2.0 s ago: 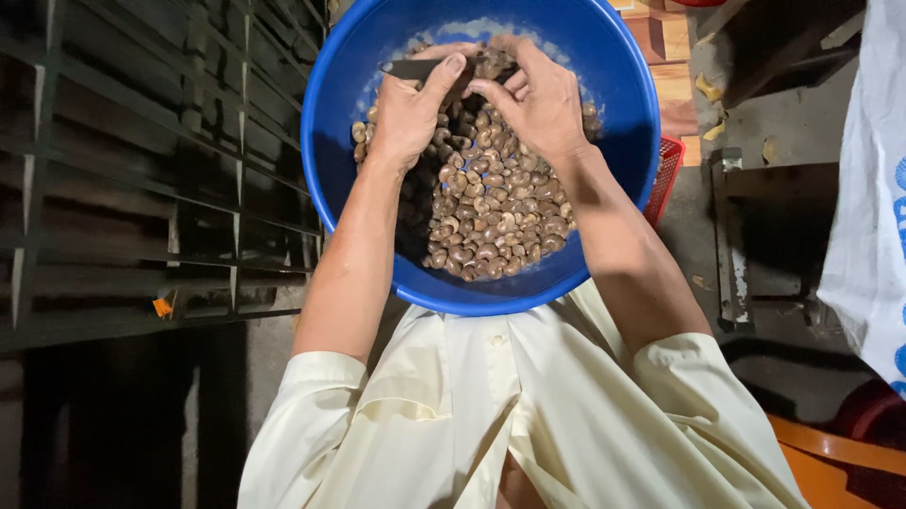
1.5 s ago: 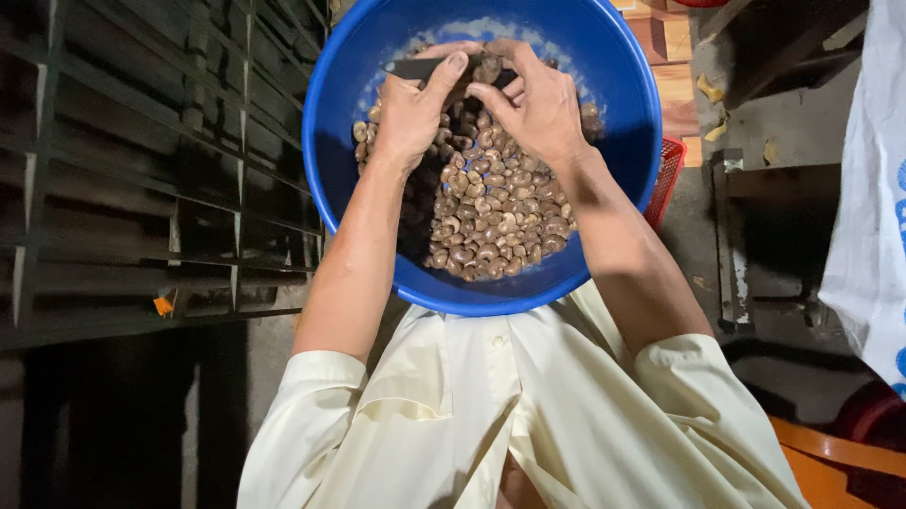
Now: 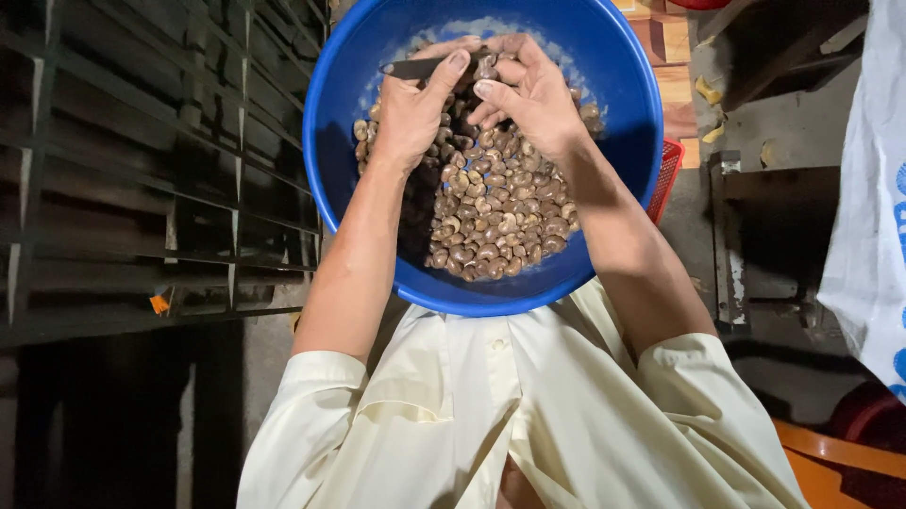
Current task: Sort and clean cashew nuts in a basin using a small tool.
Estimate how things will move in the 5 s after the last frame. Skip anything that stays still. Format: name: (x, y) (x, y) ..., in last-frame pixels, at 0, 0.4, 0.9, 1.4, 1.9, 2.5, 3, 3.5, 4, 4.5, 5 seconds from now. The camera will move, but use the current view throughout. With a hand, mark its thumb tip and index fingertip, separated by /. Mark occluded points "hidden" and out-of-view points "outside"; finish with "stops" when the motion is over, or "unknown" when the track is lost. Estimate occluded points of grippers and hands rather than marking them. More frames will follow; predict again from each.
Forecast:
small dark knife: (429, 68) (435, 68) (433, 69) (435, 68) (437, 71) (436, 72) (447, 79) (450, 77) (426, 63) (429, 66) (420, 65)
brown cashew nut: (487, 66) (497, 51) (497, 45) (495, 56) (499, 59) hidden hidden hidden hidden hidden hidden
left hand: (465, 62)/(473, 46) (467, 64)/(474, 47) (465, 60)/(471, 44) (465, 61)/(473, 47) (468, 67)/(476, 51) (461, 70)/(467, 57) (468, 78)/(474, 70) (470, 77)/(480, 68) (457, 55)/(464, 41) (463, 63)/(472, 52) (459, 59)/(466, 47)
right hand: (485, 93)/(489, 46) (494, 75)/(496, 37) (506, 70)/(487, 34) (494, 75)/(488, 38) (491, 76)/(484, 41) (690, 57)/(693, 54) (709, 54)/(716, 34) (528, 135)/(523, 134) (498, 94)/(495, 68) (479, 80)/(482, 44) (479, 88)/(482, 48)

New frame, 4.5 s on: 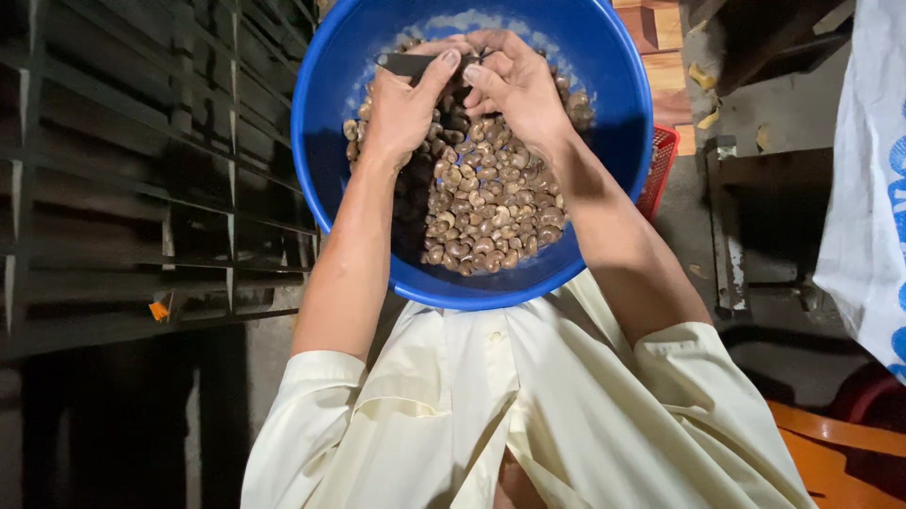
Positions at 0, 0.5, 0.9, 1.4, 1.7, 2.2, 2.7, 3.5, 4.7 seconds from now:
right hand: (469, 76)/(470, 39) (469, 84)/(470, 43) (470, 79)/(469, 34) (472, 82)/(470, 39) (472, 84)/(470, 39) (469, 89)/(470, 40) (479, 76)/(474, 30) (475, 72)/(471, 45) (496, 60)/(487, 55)

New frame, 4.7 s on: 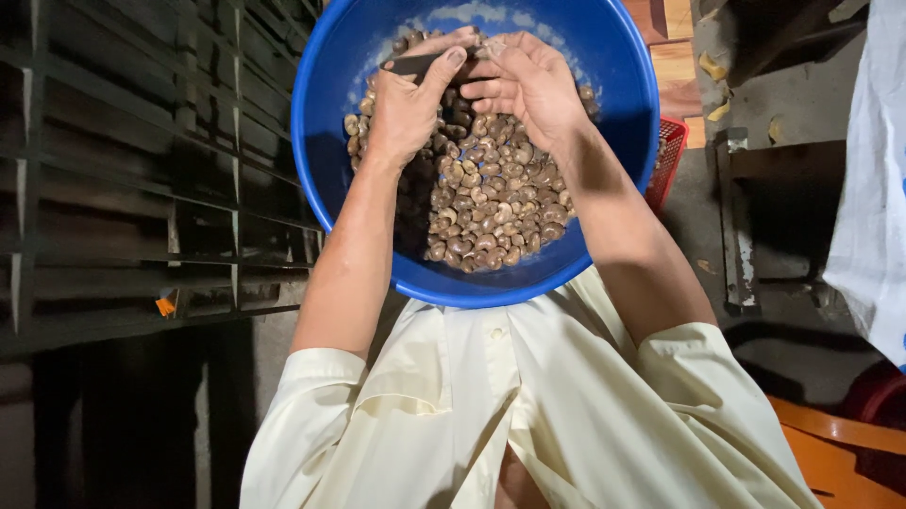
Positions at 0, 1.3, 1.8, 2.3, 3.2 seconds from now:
small dark knife: (425, 62) (431, 59) (441, 57) (447, 41) (435, 41)
left hand: (460, 57)/(469, 39) (456, 58)/(462, 43) (467, 54)/(472, 47) (478, 32)/(488, 28) (474, 34)/(479, 25)
right hand: (500, 51)/(491, 46) (676, 91)/(689, 89) (573, 103)/(591, 110) (541, 98)/(546, 84) (492, 54)/(512, 37)

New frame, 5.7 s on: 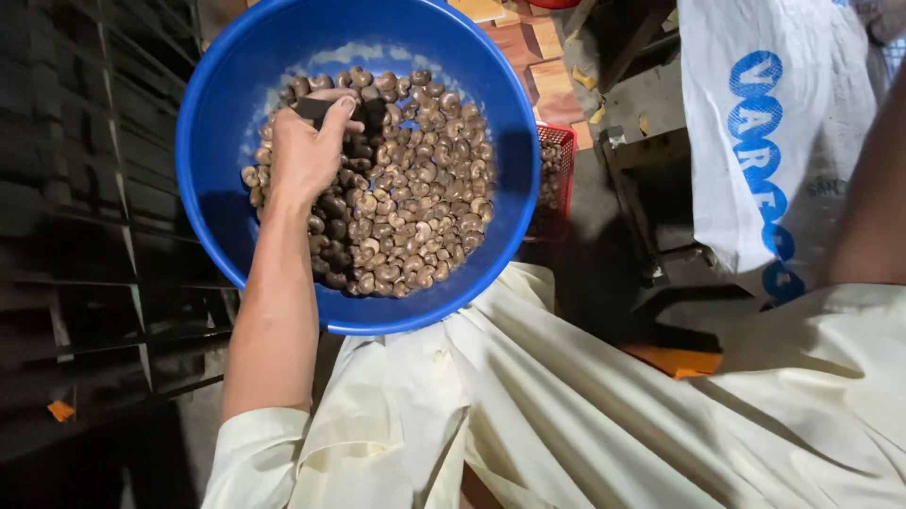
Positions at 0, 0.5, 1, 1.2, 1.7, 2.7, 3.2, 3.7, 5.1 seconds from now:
small dark knife: (319, 109) (316, 108) (302, 108) (295, 100) (308, 106) (311, 111) (297, 111) (297, 107) (309, 88)
left hand: (343, 102)/(352, 93) (340, 103)/(351, 95) (331, 99)/(339, 88) (324, 90)/(325, 79) (329, 97)/(327, 88) (331, 104)/(330, 93) (331, 102)/(340, 91) (332, 99)/(340, 88) (338, 88)/(358, 89)

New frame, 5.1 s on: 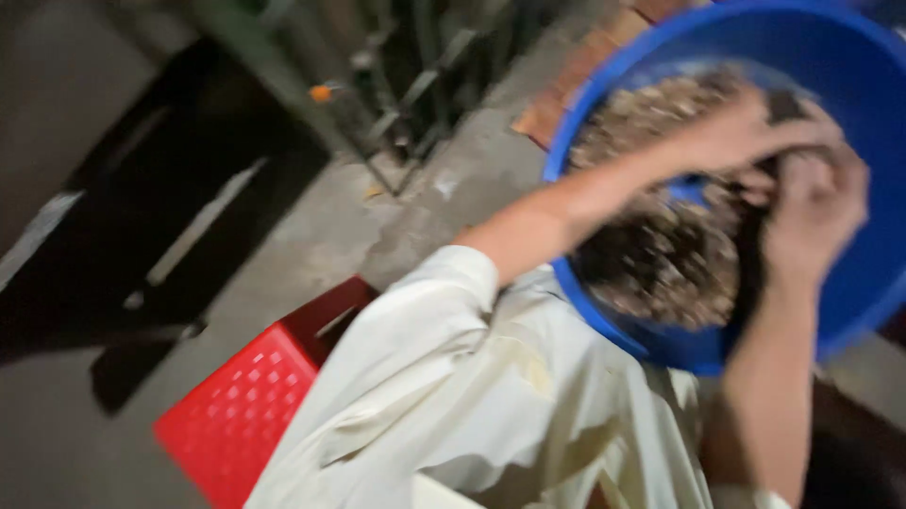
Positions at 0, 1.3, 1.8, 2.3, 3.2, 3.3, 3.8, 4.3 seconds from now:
small dark knife: (784, 106) (791, 118) (783, 123) (776, 129) (776, 104) (779, 101) (784, 106) (784, 108)
brown cashew nut: hidden hidden hidden hidden (822, 141) (818, 144) (809, 155) (817, 158)
left hand: (815, 134)/(815, 149) (827, 149)/(812, 150) (838, 132)/(811, 142) (800, 155)/(806, 147) (819, 124)/(827, 121) (821, 121)/(825, 115) (823, 131)/(831, 128) (826, 136)/(832, 134)
right hand: (804, 163)/(819, 143) (807, 181)/(830, 174) outside outside (818, 150)/(821, 140) (802, 153)/(836, 128) (791, 169)/(837, 135) (797, 173)/(849, 136)

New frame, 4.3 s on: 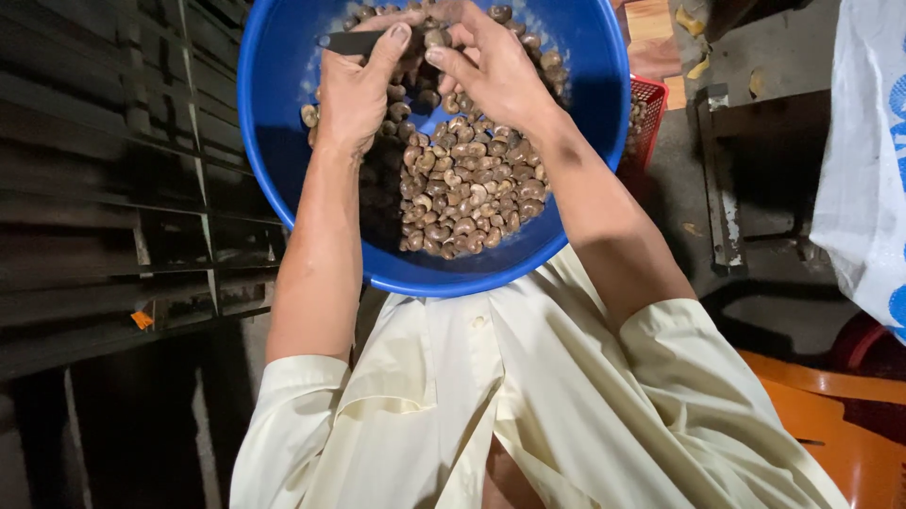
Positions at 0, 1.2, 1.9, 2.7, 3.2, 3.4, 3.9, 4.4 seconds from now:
small dark knife: (361, 42) (374, 42) (367, 44) (406, 215) (400, 218) (390, 212) (353, 197) (347, 194)
brown cashew nut: (436, 40) (442, 29) (435, 35) (472, 173) (467, 188) (520, 157) hidden hidden
left hand: (404, 33)/(416, 21) (411, 35)/(423, 21) (405, 35)/(415, 19) (445, 197)/(458, 181) (437, 202)/(449, 188) (424, 191)/(434, 175) (382, 186)/(395, 169) (377, 179)/(385, 161)
right hand: (440, 61)/(432, 6) (444, 54)/outside (431, 56)/(434, 8) (466, 198)/(474, 153) (453, 209)/(474, 169) (512, 167)/(542, 150) (677, 108)/(679, 105) (469, 147)/(477, 113)

